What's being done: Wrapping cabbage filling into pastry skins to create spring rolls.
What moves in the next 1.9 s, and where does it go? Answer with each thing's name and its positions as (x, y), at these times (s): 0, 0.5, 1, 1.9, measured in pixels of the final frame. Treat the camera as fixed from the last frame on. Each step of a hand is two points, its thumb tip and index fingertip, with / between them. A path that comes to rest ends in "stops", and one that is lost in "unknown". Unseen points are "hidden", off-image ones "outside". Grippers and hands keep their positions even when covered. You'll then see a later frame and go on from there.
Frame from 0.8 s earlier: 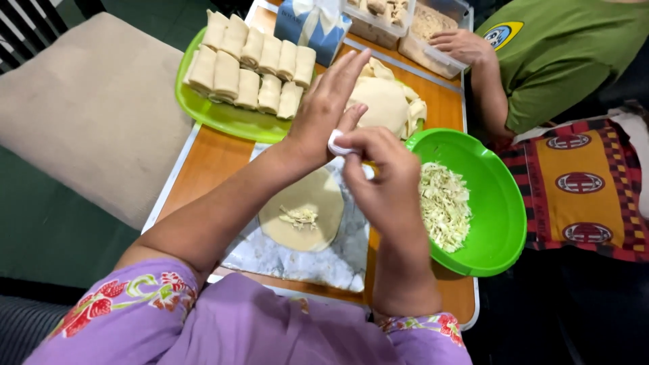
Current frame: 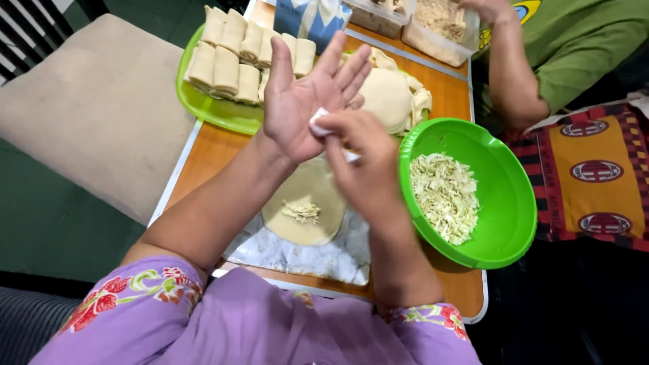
crumpled white tissue: (320, 123) (351, 97) (382, 97) hidden
left hand: (271, 40)/(353, 35) (268, 35)/(356, 28) (373, 99)/(392, 81) (359, 115)/(364, 106)
right hand: (331, 133)/(328, 118) (345, 119)/(341, 102) (393, 102)/(394, 92) (368, 138)/(371, 70)

